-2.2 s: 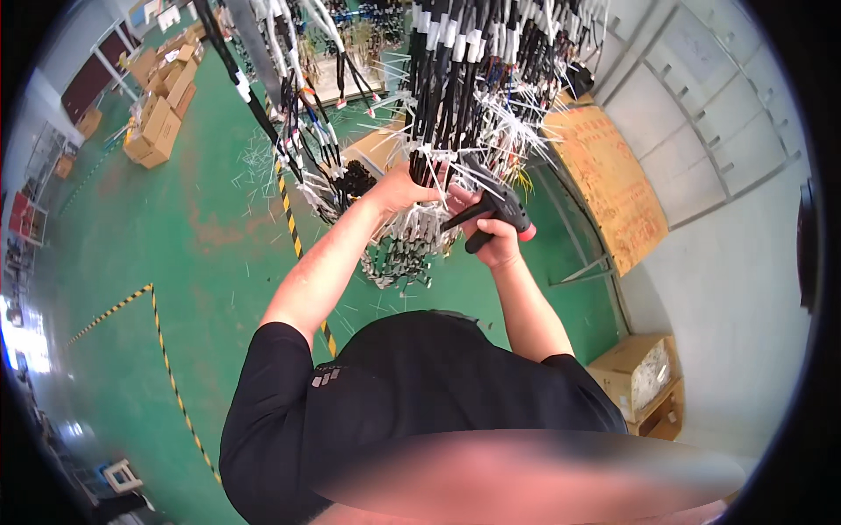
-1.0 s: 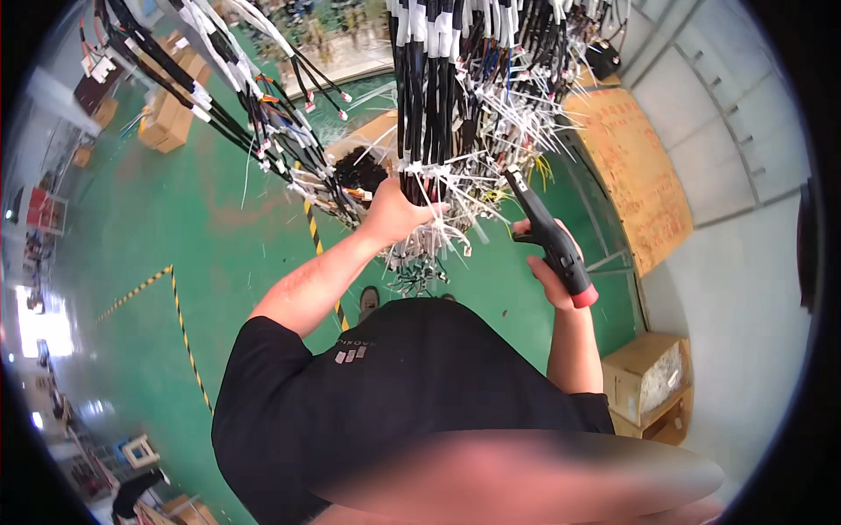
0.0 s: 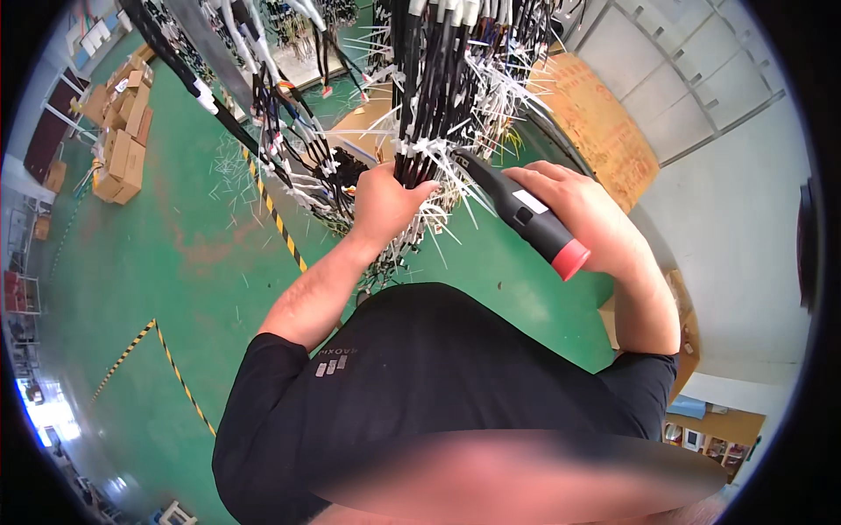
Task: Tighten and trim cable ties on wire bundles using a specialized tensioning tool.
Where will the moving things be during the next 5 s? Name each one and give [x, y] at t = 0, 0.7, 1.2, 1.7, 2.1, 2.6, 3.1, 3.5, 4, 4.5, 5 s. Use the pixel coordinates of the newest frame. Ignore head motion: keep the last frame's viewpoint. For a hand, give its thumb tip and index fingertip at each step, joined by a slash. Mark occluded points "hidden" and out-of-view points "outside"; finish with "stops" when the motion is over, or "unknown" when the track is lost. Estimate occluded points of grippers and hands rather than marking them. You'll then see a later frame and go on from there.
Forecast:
black cable tie gun with red end cap: [523, 213] [511, 204] [502, 223] [549, 204] [564, 211] [525, 212] [525, 216] [528, 213] [559, 209] [539, 223] [542, 224]
bundle of black wire harnesses with white ties: [418, 150] [405, 149] [401, 156] [408, 151] [427, 145] [424, 135] [427, 138] [426, 141] [412, 144] [425, 141] [425, 139]
left hand: [433, 185]/[418, 179] [430, 189]/[418, 188] [433, 199]/[421, 195] [432, 198]/[423, 185] [438, 183]/[421, 168] [423, 182]/[407, 160] [428, 185]/[411, 166] [431, 188]/[414, 167] [431, 203]/[425, 187] [442, 197]/[423, 184] [440, 194]/[417, 183]
right hand: [529, 234]/[512, 178] [536, 220]/[508, 175] [515, 219]/[502, 187] [537, 214]/[533, 176] [552, 230]/[540, 181] [542, 195]/[520, 160] [527, 224]/[510, 170] [529, 205]/[522, 182] [540, 217]/[538, 175] [528, 242]/[514, 197] [524, 241]/[514, 194]

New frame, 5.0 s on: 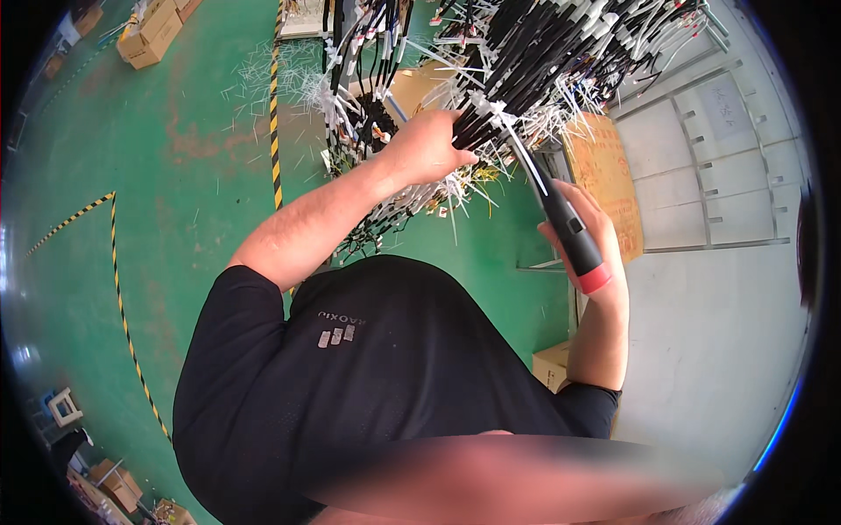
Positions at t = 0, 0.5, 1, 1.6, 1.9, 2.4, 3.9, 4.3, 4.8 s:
black cable tie gun with red end cap: [562, 220] [538, 221] [546, 216] [561, 214] [543, 215] [524, 225] [529, 214] [502, 213] [563, 205]
bundle of black wire harnesses with white ties: [485, 109] [475, 107] [461, 98] [463, 96] [471, 101] [477, 106] [469, 103] [453, 98] [455, 101]
left hand: [475, 161]/[457, 142] [465, 162]/[457, 146] [451, 161]/[440, 141] [448, 167]/[437, 144] [460, 163]/[449, 148] [469, 158]/[460, 146] [462, 147]/[467, 126] [455, 136]/[463, 123] [452, 121]/[458, 117]
right hand: [541, 228]/[548, 184] [534, 215]/[542, 197] [527, 213]/[535, 176] [535, 220]/[545, 179] [523, 222]/[528, 180] [505, 229]/[518, 190] [524, 216]/[526, 176] [515, 204]/[516, 178] [533, 206]/[548, 174]

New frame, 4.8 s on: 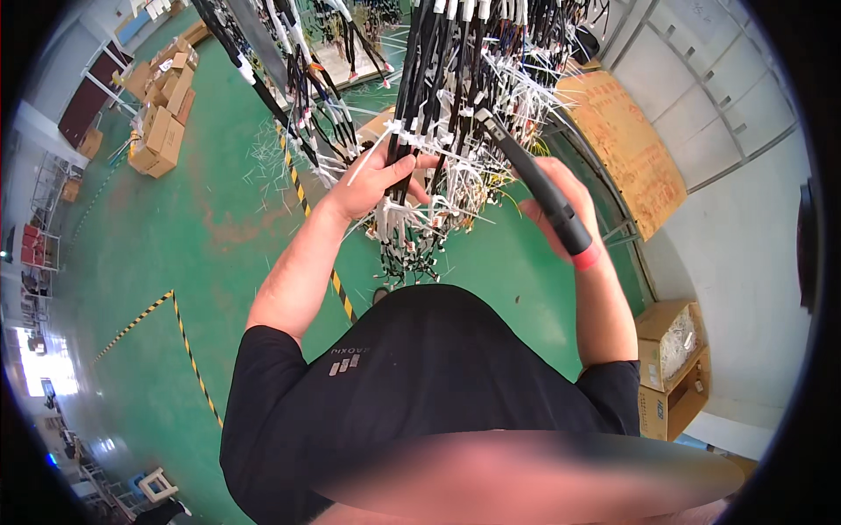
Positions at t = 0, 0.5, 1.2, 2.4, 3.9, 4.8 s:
black cable tie gun with red end cap: [547, 194] [526, 187] [519, 192] [514, 219] [464, 174] [509, 158]
bundle of black wire harnesses with white ties: [410, 135] [414, 132] [424, 130] [397, 131] [387, 123] [388, 122]
left hand: [411, 157]/[422, 148] [427, 165]/[439, 153] [423, 171]/[436, 137] [403, 155]/[408, 159] [387, 154]/[393, 179] [377, 146]/[404, 147]
right hand: [515, 207]/[520, 169] [511, 210]/[500, 165] [508, 214]/[492, 169] [488, 221]/[491, 186] [487, 164]/[469, 139] [486, 183]/[472, 143]

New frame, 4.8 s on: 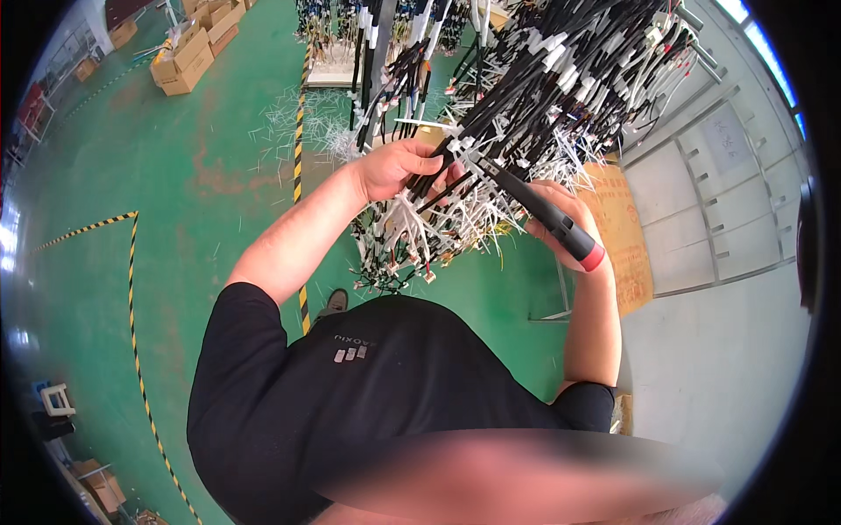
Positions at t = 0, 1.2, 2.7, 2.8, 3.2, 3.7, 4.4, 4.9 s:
black cable tie gun with red end cap: [548, 215] [515, 246] [554, 238] [554, 238] [553, 233] [528, 245] [506, 257] [505, 246]
bundle of black wire harnesses with white ties: [456, 142] [462, 146] [472, 152] [472, 152] [476, 150] [478, 154] [464, 152] [440, 143]
left hand: [439, 158]/[458, 169] [459, 175]/[449, 175] [462, 184]/[451, 169] [462, 184]/[451, 168] [456, 180]/[450, 157] [442, 184]/[450, 164] [454, 178]/[460, 175] [436, 169]/[435, 161]
right hand: [522, 228]/[522, 191] [514, 246]/[516, 211] [530, 248]/[538, 207] [528, 250]/[536, 207] [525, 249]/[535, 204] [519, 242]/[536, 232] [489, 255]/[498, 225] [482, 253]/[488, 227]

